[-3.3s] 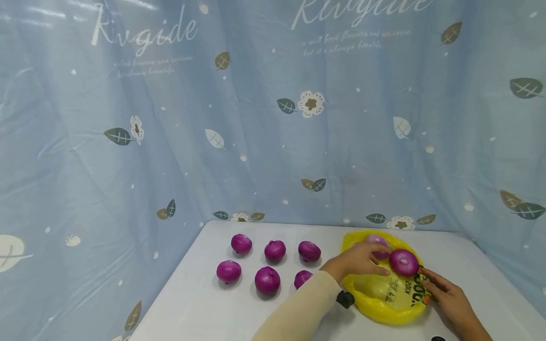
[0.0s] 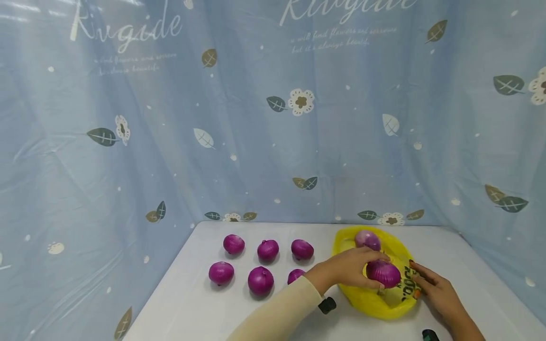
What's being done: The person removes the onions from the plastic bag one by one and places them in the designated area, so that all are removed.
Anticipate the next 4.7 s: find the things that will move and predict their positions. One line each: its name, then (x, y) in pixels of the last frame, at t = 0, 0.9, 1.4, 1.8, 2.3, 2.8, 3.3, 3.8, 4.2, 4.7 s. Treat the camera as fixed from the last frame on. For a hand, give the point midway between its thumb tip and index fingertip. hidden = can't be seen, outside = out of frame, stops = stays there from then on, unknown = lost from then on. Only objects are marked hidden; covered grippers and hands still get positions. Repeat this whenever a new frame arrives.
dark purple onion: (383, 274) (360, 283) (342, 288) (329, 294) (319, 304) (302, 313) (296, 321) stops
left hand: (387, 277) (363, 285) (345, 289) (331, 296) (321, 305) (305, 314) (297, 324) (295, 326) (295, 328) (301, 316)

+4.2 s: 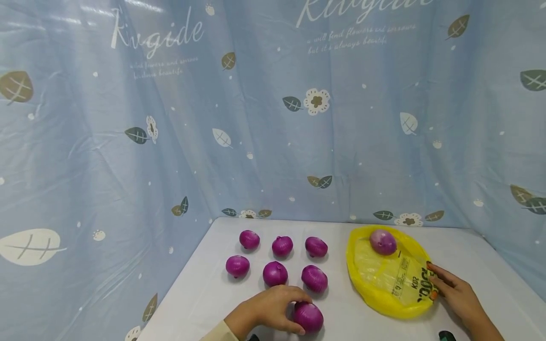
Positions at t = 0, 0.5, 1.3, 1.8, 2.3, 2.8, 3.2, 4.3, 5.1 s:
left hand: (307, 321) (314, 310) (337, 267) (356, 245) (371, 240) (382, 240) (389, 242) (393, 248) (383, 240)

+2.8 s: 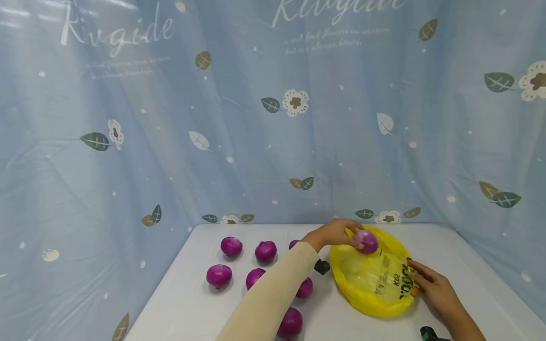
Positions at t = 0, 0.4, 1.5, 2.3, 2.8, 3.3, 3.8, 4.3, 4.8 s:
pale purple onion: (366, 242) (366, 242) (370, 246) (362, 241) (350, 242) (336, 245) (321, 252) (307, 268) (287, 274)
left hand: (364, 241) (371, 242) (375, 247) (366, 240) (354, 242) (342, 243) (325, 253) (310, 269) (289, 276)

